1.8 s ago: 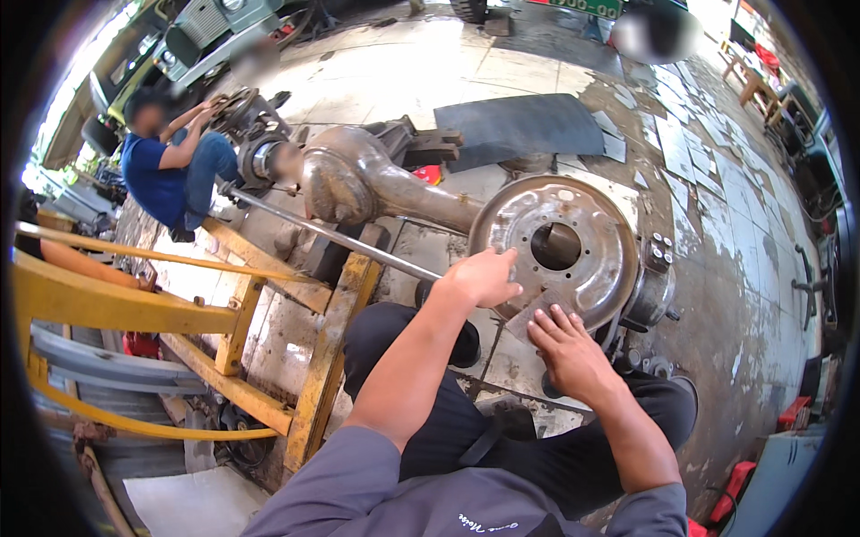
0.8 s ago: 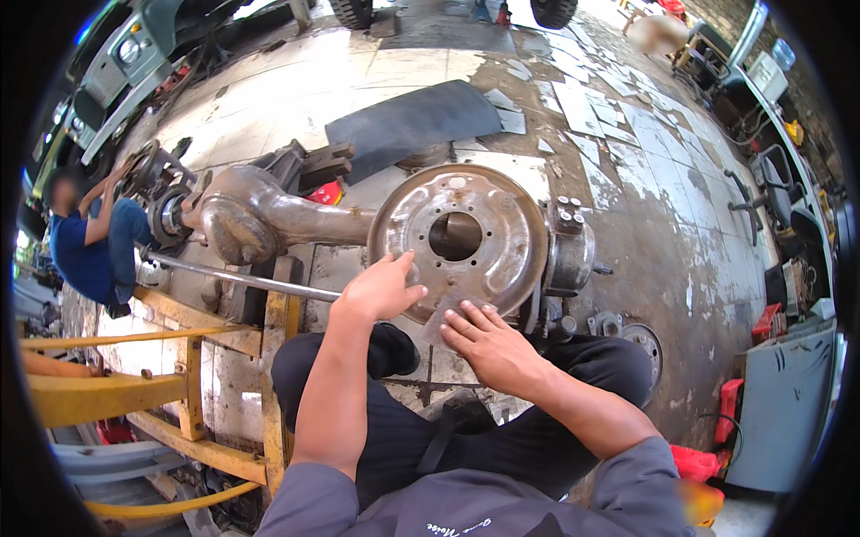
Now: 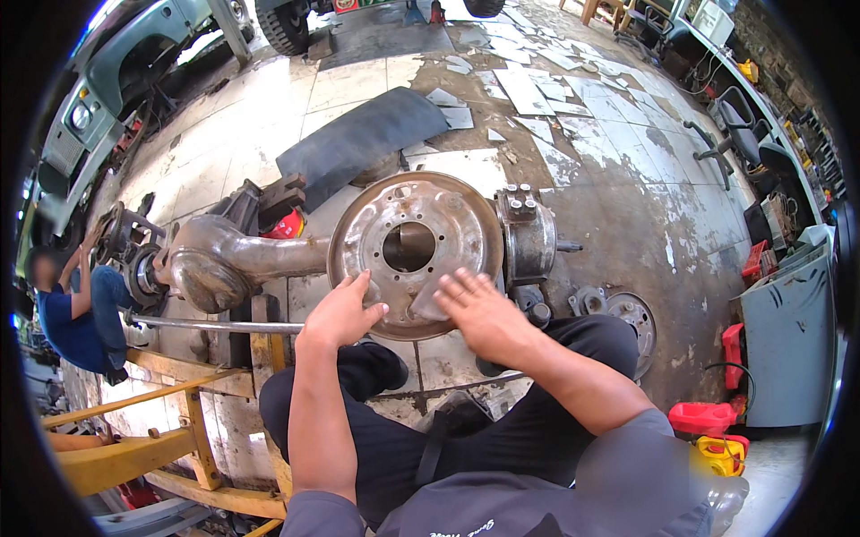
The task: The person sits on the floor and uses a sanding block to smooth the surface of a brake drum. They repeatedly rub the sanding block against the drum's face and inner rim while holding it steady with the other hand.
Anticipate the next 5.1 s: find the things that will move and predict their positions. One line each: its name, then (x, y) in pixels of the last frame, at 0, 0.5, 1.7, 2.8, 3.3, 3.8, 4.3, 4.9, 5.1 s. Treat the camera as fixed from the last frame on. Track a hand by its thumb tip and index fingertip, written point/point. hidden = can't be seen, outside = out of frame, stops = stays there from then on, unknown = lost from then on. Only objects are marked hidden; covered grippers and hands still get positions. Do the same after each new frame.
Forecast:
grey-brown sandpaper piece: (442, 297) (435, 309) (443, 300) (455, 288) (465, 283) (463, 275) (441, 311) (447, 302) (452, 283)
right hand: (465, 320)/(441, 291) (454, 337)/(430, 310) (468, 315)/(446, 291) (448, 329)/(445, 286) (437, 337)/(446, 283) (440, 330)/(452, 277) (435, 347)/(442, 292) (436, 341)/(444, 289) (435, 335)/(445, 283)

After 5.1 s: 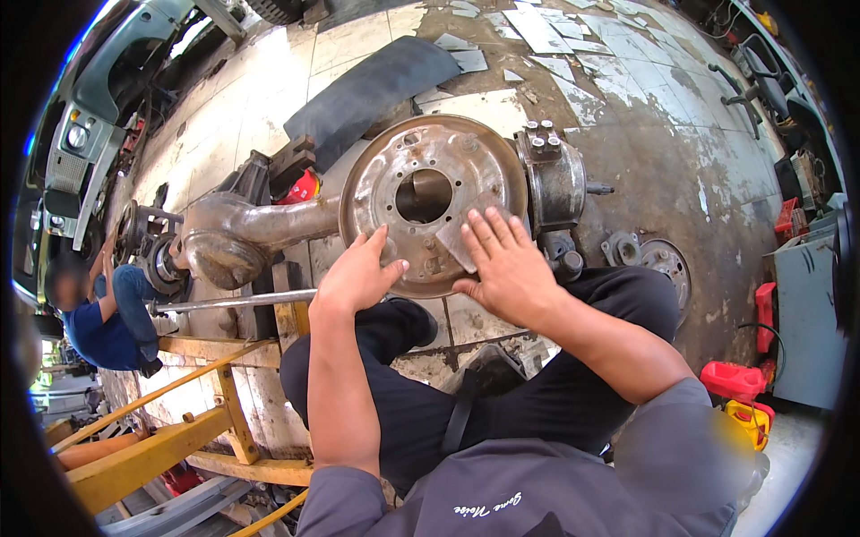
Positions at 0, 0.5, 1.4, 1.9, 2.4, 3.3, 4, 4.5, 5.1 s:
grey-brown sandpaper piece: (473, 232) (466, 242) (462, 251) (459, 255) (439, 289) (463, 245) (462, 249) (438, 290) (461, 255)

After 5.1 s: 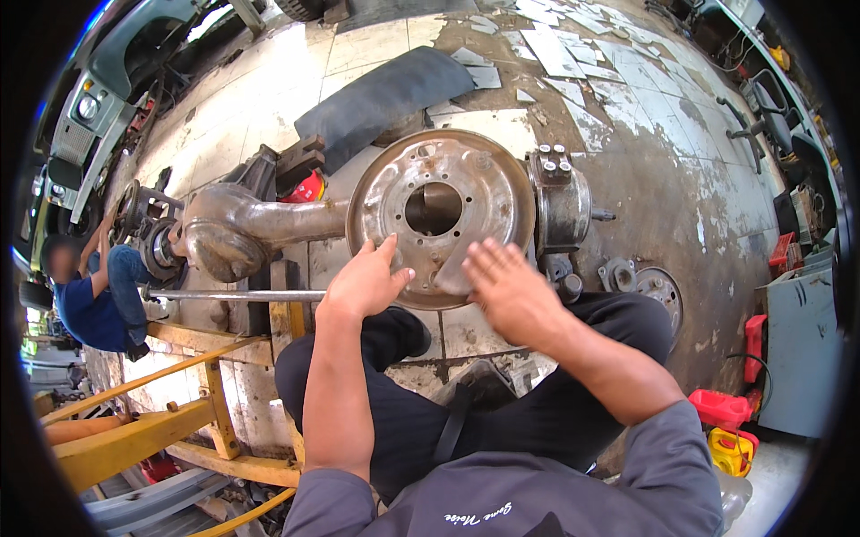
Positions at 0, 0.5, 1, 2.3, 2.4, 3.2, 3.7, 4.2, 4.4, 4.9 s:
grey-brown sandpaper piece: (465, 270) (446, 298) (478, 252) (448, 292) (447, 290) (457, 278) (445, 301) (477, 256) (440, 307) (445, 295)
right hand: (470, 302)/(464, 267) (463, 318)/(450, 287) (481, 290)/(470, 258) (463, 319)/(449, 289) (460, 322)/(446, 293) (467, 310)/(454, 281) (468, 323)/(445, 297) (485, 289)/(470, 260) (463, 332)/(443, 307) (463, 321)/(447, 296)

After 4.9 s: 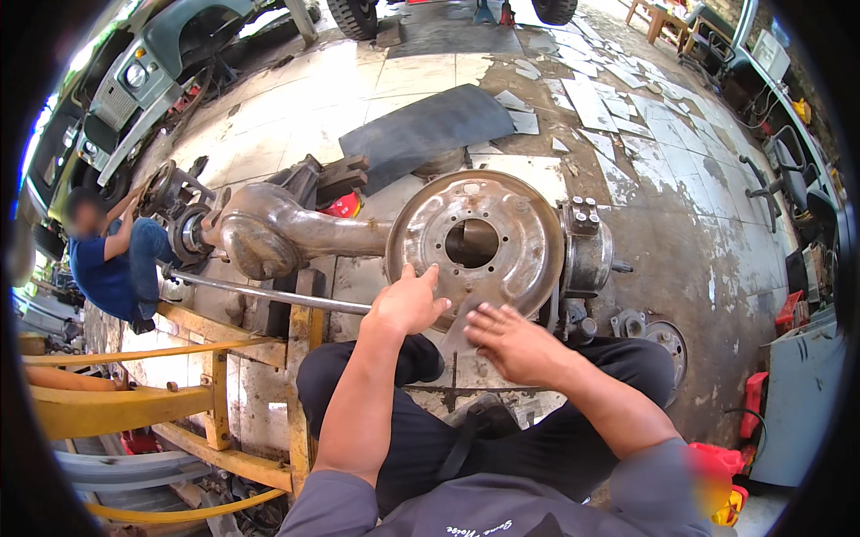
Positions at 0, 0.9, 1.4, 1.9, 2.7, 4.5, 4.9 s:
grey-brown sandpaper piece: (470, 325) (475, 319) (475, 318) hidden hidden (490, 308) (466, 331)

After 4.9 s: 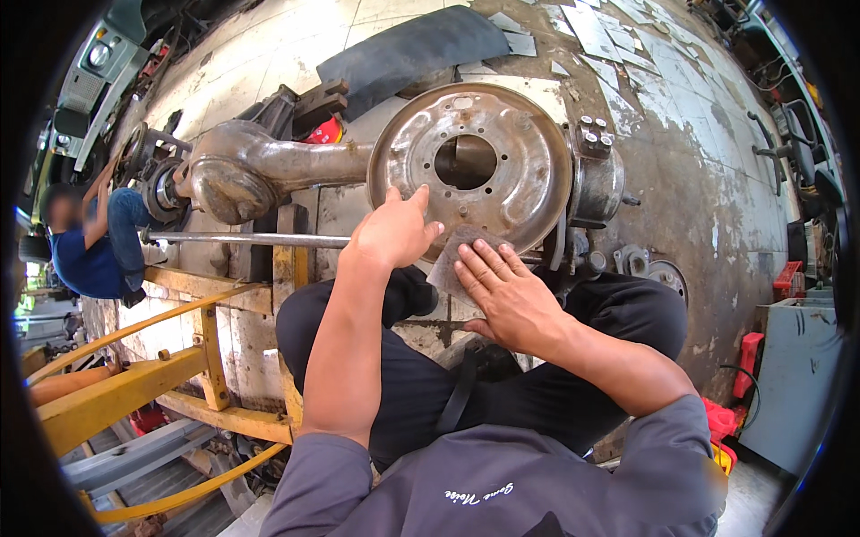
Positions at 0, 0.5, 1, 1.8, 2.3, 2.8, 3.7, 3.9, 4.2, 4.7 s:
grey-brown sandpaper piece: (461, 262) (497, 220) (469, 250) (483, 238) (494, 231) (501, 206) (511, 203) (500, 222) stops
left hand: (435, 227)/(412, 190) (433, 226)/(412, 189) (435, 227)/(414, 189) (441, 224)/(423, 191) (451, 220)/(432, 198) (450, 217)/(431, 194) (452, 214)/(434, 194) (452, 216)/(433, 195) (445, 217)/(427, 190) (442, 219)/(421, 190)
right hand: (467, 319)/(463, 257) (483, 282)/(490, 219) (472, 291)/(482, 229) (480, 262)/(482, 219) (484, 260)/(488, 207) (488, 240)/(494, 185) (505, 224)/(499, 179) (500, 234)/(493, 190) (498, 240)/(494, 197) (492, 242)/(489, 200)

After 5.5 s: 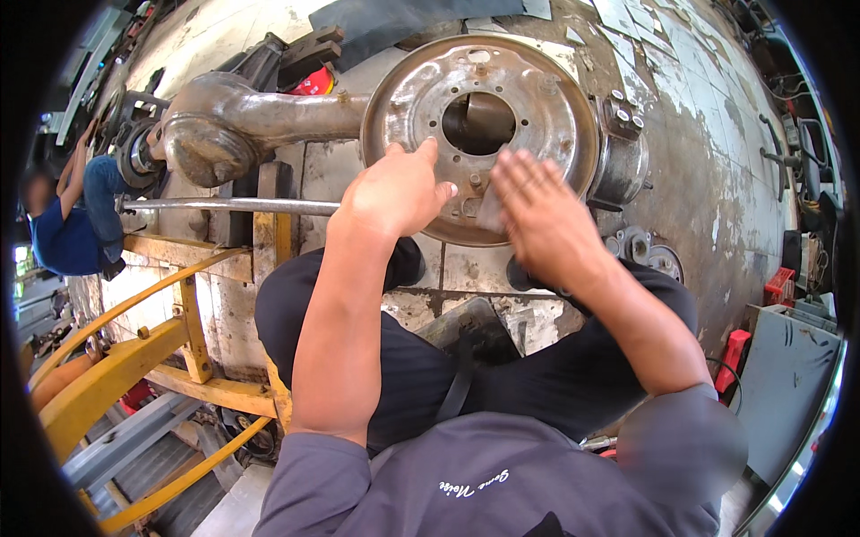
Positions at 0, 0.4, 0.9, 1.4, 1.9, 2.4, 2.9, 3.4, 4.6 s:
grey-brown sandpaper piece: (507, 203) (532, 178) (498, 220) (516, 195) (499, 211) (507, 198) (501, 206) (498, 215) (506, 204)
right hand: (510, 206)/(506, 162) (519, 202)/(511, 157) (503, 233)/(488, 190) (522, 211)/(504, 168) (507, 224)/(493, 181) (516, 206)/(503, 165) (506, 217)/(494, 179) (507, 217)/(494, 179) (517, 215)/(500, 175)

